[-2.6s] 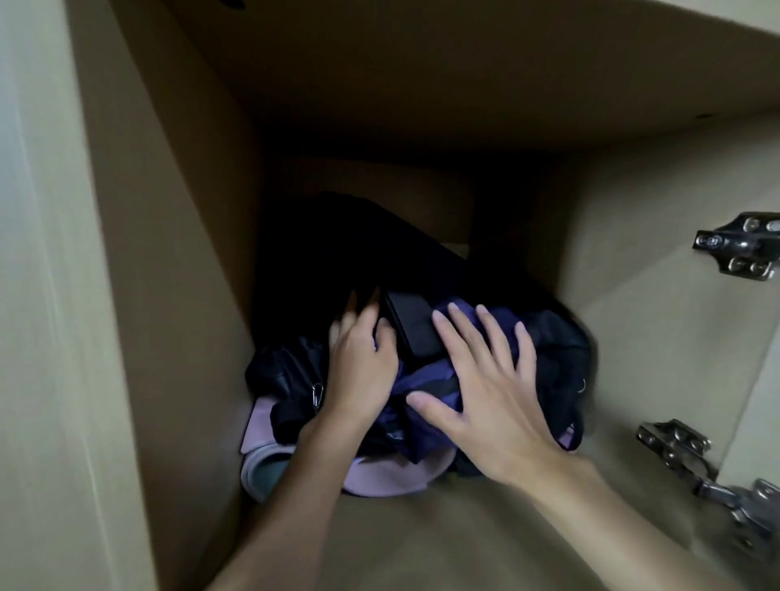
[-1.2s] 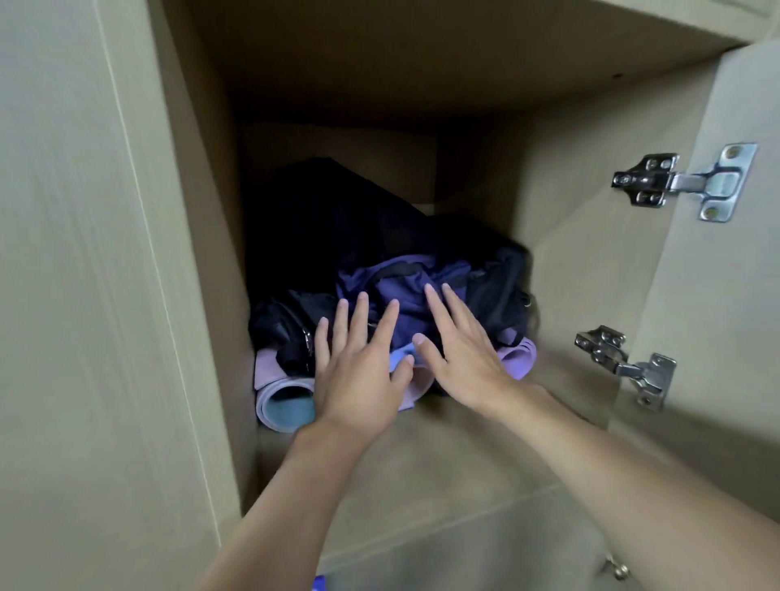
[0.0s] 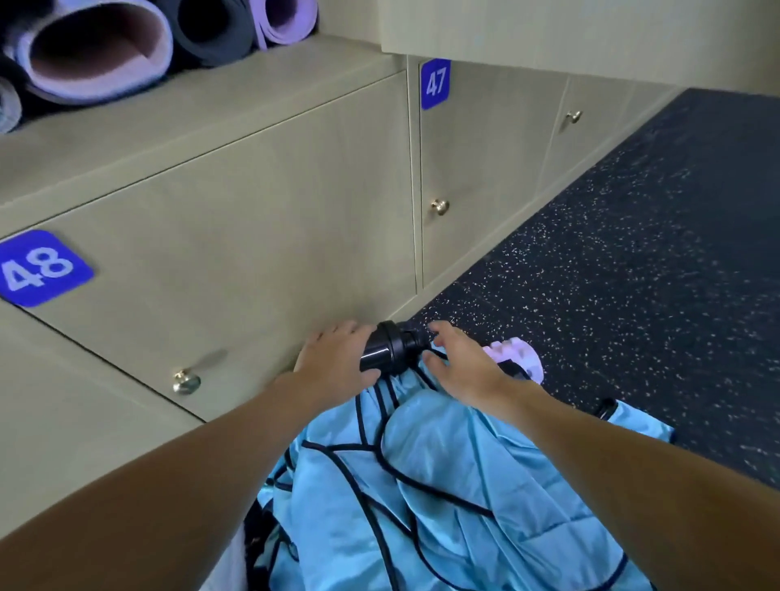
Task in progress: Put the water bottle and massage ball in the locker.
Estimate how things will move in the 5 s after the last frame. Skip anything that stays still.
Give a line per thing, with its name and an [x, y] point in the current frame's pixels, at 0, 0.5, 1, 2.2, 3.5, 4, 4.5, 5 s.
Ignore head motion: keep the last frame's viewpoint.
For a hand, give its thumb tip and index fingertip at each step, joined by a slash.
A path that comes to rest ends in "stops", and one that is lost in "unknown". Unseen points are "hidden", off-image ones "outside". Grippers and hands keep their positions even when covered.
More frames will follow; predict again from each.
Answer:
black water bottle: [372, 351] [368, 342] [357, 166] outside outside stops
black blue-speckled peanut massage ball: hidden hidden [378, 329] hidden [383, 346] [387, 305] [328, 19] outside
left hand: [377, 370]/[375, 327] [383, 368]/[373, 306] [383, 163]/[333, 93] [290, 19]/outside [332, 146]/[353, 60] [338, 141]/[353, 62] [304, 116]/outside outside
right hand: [426, 351]/[429, 325] [406, 307]/[407, 309] [407, 204]/[400, 173] [296, 27]/outside [382, 342]/[398, 303] [398, 307]/[399, 265] [357, 60]/outside [306, 65]/[316, 41]

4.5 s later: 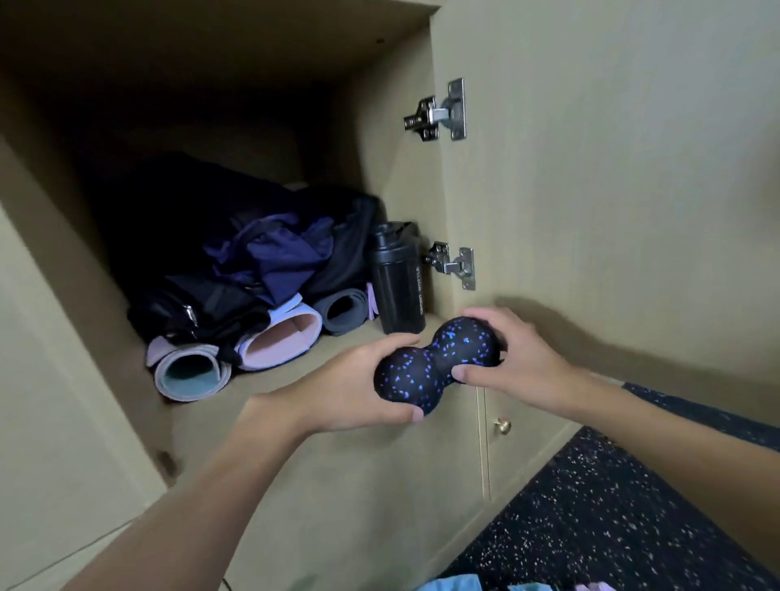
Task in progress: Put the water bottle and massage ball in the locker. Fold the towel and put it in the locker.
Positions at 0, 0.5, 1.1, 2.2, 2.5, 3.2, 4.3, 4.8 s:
black blue-speckled peanut massage ball: [438, 363] [337, 197] [342, 160] [351, 183] [347, 187] [335, 193] hidden hidden
left hand: [420, 417]/[425, 339] [363, 225]/[332, 190] [363, 176]/[329, 141] [362, 205]/[337, 165] [357, 207]/[338, 166] [349, 224]/[329, 182] outside outside
right hand: [451, 376]/[456, 314] [410, 356]/[414, 333] [403, 356]/[402, 337] [400, 357]/[405, 339] [402, 359]/[407, 340] [404, 359]/[407, 339] outside outside

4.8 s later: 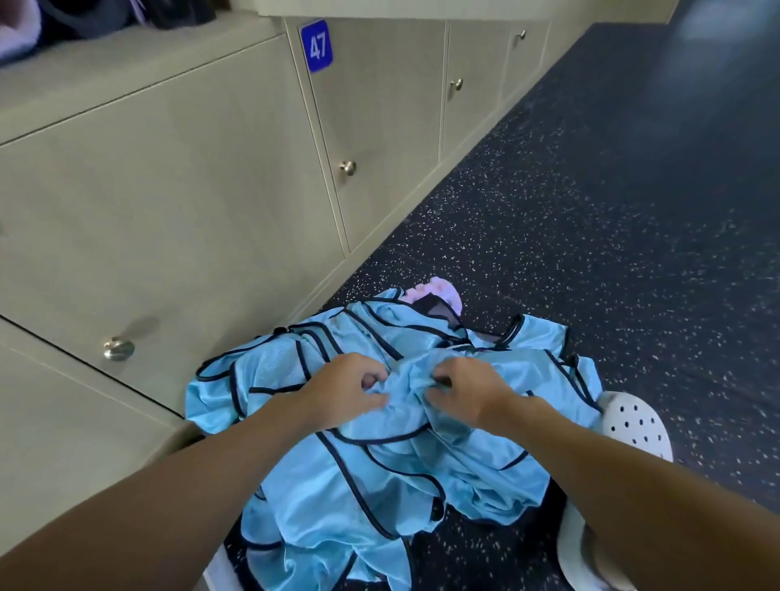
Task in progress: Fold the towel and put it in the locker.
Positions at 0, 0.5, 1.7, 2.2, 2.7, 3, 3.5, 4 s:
light blue cloth vest with black trim: [396, 414] [358, 402] [146, 345] hidden hidden hidden hidden outside
left hand: [390, 398]/[376, 399] [318, 346]/[319, 345] outside unknown
right hand: [431, 389]/[450, 394] [389, 351]/[400, 361] outside unknown

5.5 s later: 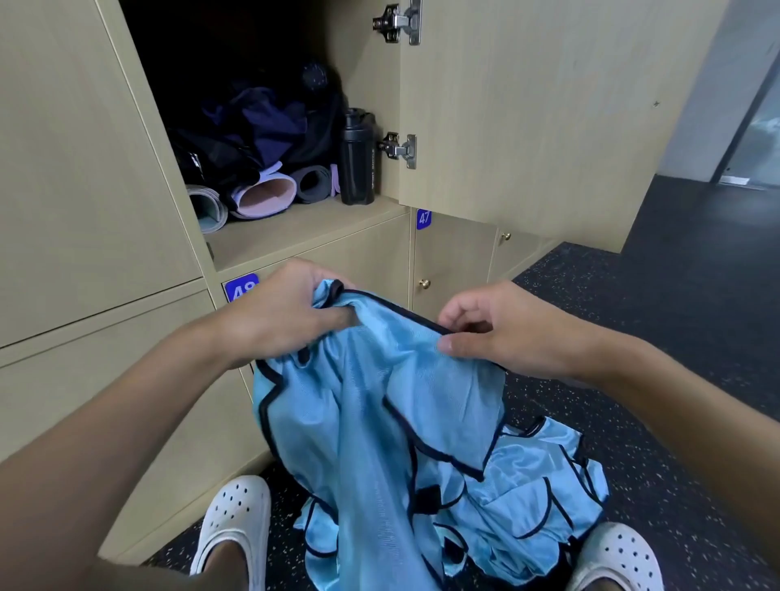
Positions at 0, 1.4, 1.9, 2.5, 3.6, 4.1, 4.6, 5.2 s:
light blue cloth vest with black trim: [378, 420] [375, 424] [391, 427] [401, 444] [436, 425] [425, 397] [444, 403] [431, 414]
left hand: [356, 312]/[362, 322] [399, 293]/[377, 312] [350, 280]/[362, 263] [404, 292]/[414, 293] [440, 326]/[412, 314] [389, 216]/[372, 205] [402, 248]/[377, 184] [395, 252]/[336, 180]
right hand: [434, 346]/[433, 340] [444, 288]/[448, 302] [465, 272]/[448, 280] [409, 319]/[390, 323] [461, 252]/[460, 254] [476, 233]/[505, 226] [486, 230]/[479, 224] [451, 301]/[484, 178]

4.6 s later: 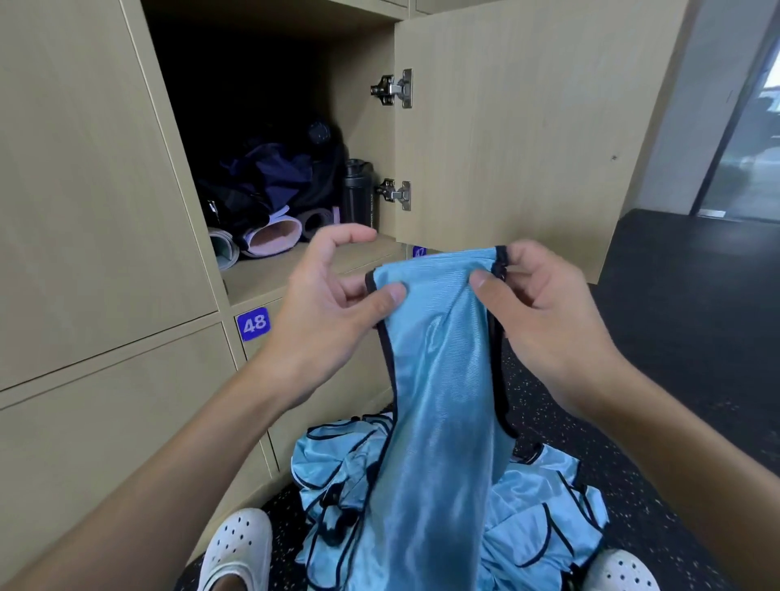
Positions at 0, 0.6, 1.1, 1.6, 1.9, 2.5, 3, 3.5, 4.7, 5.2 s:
light blue cloth vest with black trim: [439, 414] [428, 426] [416, 432] [443, 435] [424, 430] [411, 423] [408, 398] [410, 411] [458, 438] [425, 427]
left hand: [400, 285]/[380, 234] [395, 287]/[345, 229] [423, 311]/[357, 225] [425, 337]/[392, 256] [418, 315]/[373, 240] [404, 314]/[368, 226] [373, 284]/[332, 219] [366, 282]/[322, 222] [418, 376]/[370, 274] [404, 356]/[347, 270]
right hand: [468, 269]/[463, 264] [443, 328]/[466, 228] [439, 343]/[457, 239] [461, 311]/[494, 226] [454, 345]/[470, 249] [449, 352]/[466, 276] [452, 353]/[494, 260] [415, 357]/[457, 244] [454, 316]/[515, 229] [436, 353]/[469, 251]

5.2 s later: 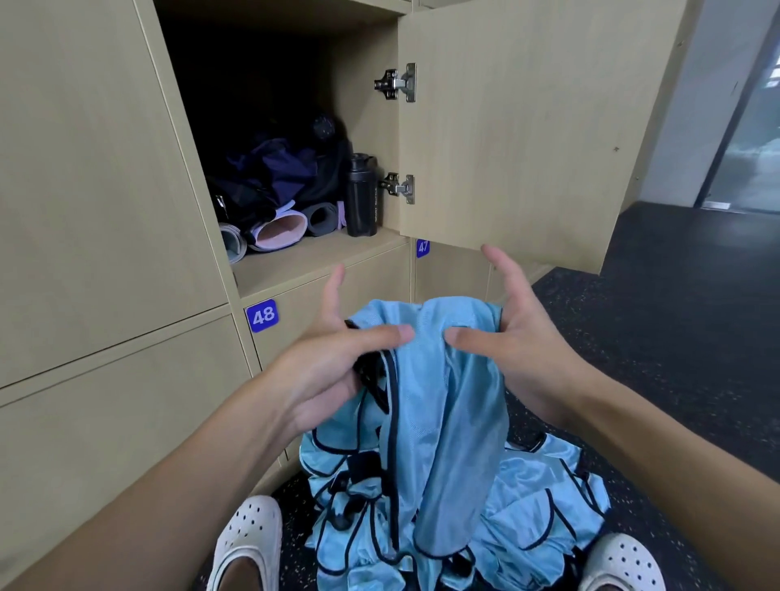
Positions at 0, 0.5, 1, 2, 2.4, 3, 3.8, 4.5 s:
light blue cloth vest with black trim: [433, 408] [426, 424] [441, 409] [445, 434] [443, 427] [427, 421] [419, 416] [464, 422]
left hand: [412, 341]/[356, 259] [349, 332]/[354, 272] [397, 333]/[351, 284] [378, 361]/[437, 344] [411, 338]/[448, 347] [388, 340]/[423, 315] [418, 318]/[339, 258] [466, 368]/[438, 241]
right hand: [443, 338]/[474, 240] [474, 339]/[464, 303] [460, 336]/[457, 337] [481, 338]/[497, 345] [441, 349]/[454, 344] [418, 378]/[432, 286] [428, 361]/[472, 255] [468, 332]/[495, 258]

